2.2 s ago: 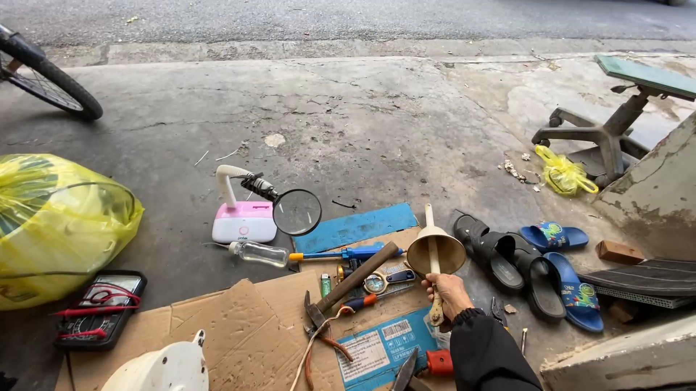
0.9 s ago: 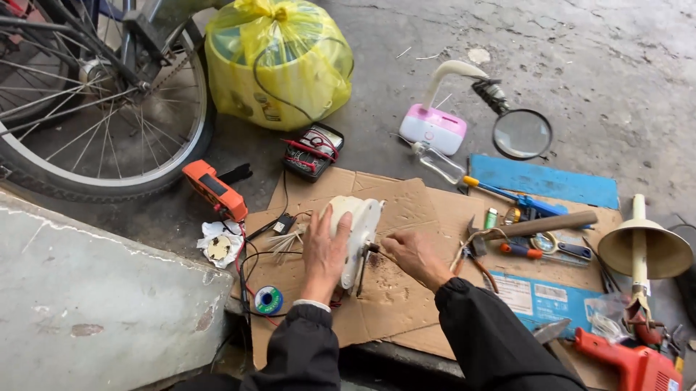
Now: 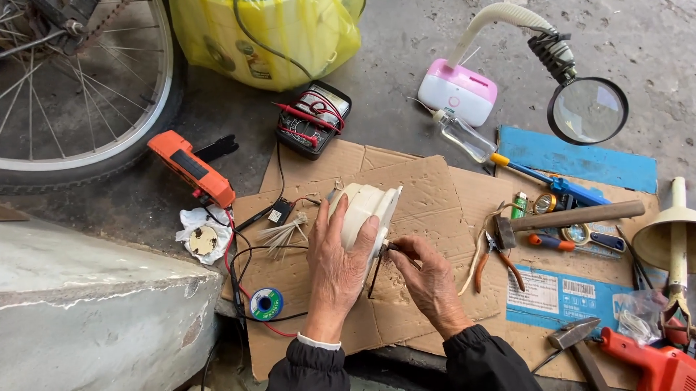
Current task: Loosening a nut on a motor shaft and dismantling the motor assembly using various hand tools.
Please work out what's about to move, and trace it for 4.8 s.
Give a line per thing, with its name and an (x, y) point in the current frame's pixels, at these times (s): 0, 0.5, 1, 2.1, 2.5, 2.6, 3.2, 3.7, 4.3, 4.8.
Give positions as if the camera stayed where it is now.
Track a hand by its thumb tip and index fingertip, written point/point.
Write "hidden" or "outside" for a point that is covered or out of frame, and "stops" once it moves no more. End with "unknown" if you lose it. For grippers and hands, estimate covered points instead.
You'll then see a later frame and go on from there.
white fan motor with cord: (364, 226) (370, 231) (368, 232) (383, 236) (379, 238) (374, 238) stops
open-ended wrench: (375, 274) (375, 274) (375, 274) (375, 274) (380, 267) (384, 267) (388, 268) (385, 304) (396, 318) (396, 318)
left hand: (372, 221)/(346, 197) (379, 216)/(345, 193) (378, 219)/(344, 195) (374, 219)/(345, 196) (386, 234)/(347, 195) (385, 232)/(347, 195) (382, 231)/(345, 195) (382, 232)/(345, 194) (380, 233)/(344, 195) (389, 228)/(346, 195)
right hand: (392, 255)/(393, 248) (402, 238)/(390, 243) (413, 254)/(406, 225) (412, 245)/(408, 253) (381, 282)/(374, 277) (383, 284)/(376, 285) (388, 270)/(373, 267) (386, 327)/(392, 328) (409, 276)/(413, 268) (390, 250)/(389, 249)

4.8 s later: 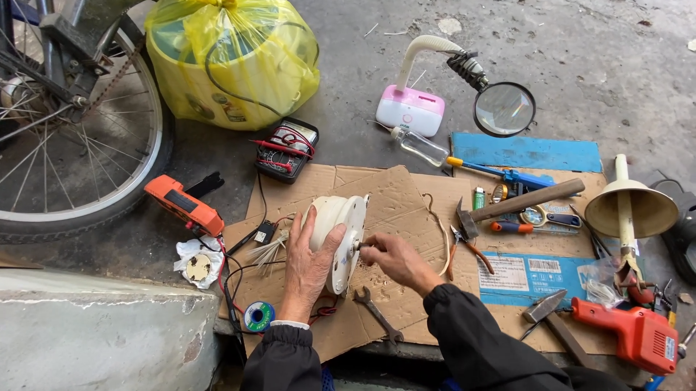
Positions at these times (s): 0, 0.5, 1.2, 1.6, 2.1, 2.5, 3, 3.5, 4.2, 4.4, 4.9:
right hand: (361, 251)/(362, 251) (362, 253)/(362, 254) (360, 257)/(360, 244) (359, 256)/(359, 242) (356, 247)/(357, 244) (369, 249)/(360, 243) (359, 252)/(368, 254) (363, 236)/(367, 269) (377, 240)/(369, 248) (368, 249)/(364, 251) (354, 247)/(361, 259)

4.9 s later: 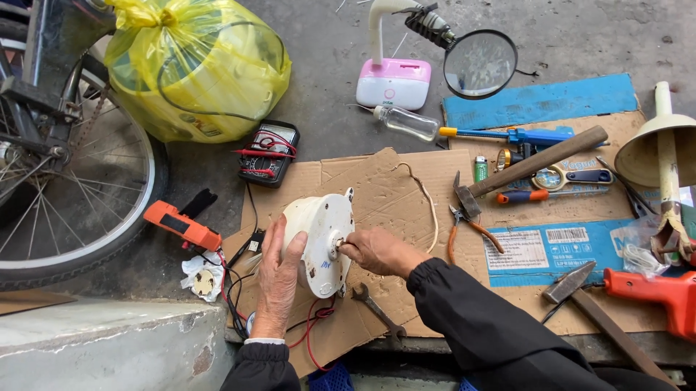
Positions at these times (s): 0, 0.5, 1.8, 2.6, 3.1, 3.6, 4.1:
white fan motor with cord: (320, 242) (318, 241) (317, 241) (316, 241) (310, 240) (305, 244) (311, 242)
wooden-handled claw hammer: (530, 166) (530, 166) (530, 166) (530, 166) (541, 171) (478, 228) (464, 307)
left hand: (303, 233)/(281, 214) (308, 234)/(283, 213) (309, 233)/(284, 213) (308, 233)/(284, 213) (288, 243)/(273, 225) (286, 233)/(283, 229) (286, 245)/(277, 229)
right hand: (338, 247)/(352, 256) (350, 259)/(352, 248) (353, 252)/(355, 241) (438, 198)/(439, 173) (506, 185)/(498, 182) (460, 242)/(459, 229) (428, 286)/(433, 285)

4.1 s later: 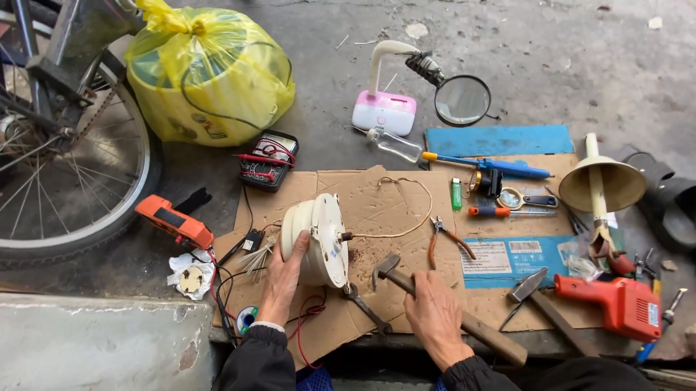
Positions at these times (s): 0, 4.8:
wooden-handled claw hammer: (446, 307) (457, 294)
left hand: (300, 236)/(281, 229) (317, 248)/(292, 199)
right hand: (413, 290)/(417, 289) outside

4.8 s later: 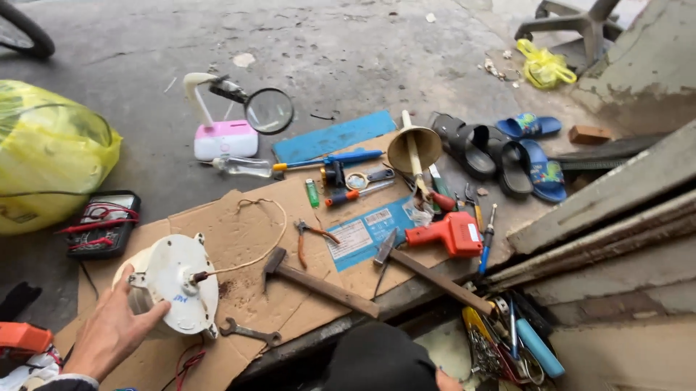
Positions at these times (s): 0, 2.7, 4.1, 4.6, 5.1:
white fan motor with cord: (172, 282) (178, 291) hidden (187, 290) (184, 285)
long red-handled screwdriver: (435, 197) (435, 197) (445, 188) (451, 197) hidden
right hand: (428, 375)/(422, 360) (373, 325)/(372, 319) (454, 193)/(453, 203) (447, 207)/(456, 210) unknown

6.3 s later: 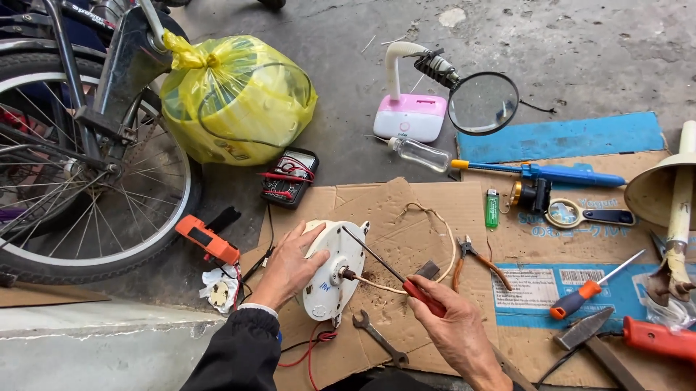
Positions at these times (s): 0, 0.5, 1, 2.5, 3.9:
long red-handled screwdriver: (396, 274) (395, 272) (393, 270) (401, 258) (400, 254)
right hand: (409, 303)/(411, 277) (414, 295)/(408, 274) (410, 291)/(406, 270) (407, 265)/(411, 278) (409, 269)/(422, 270)

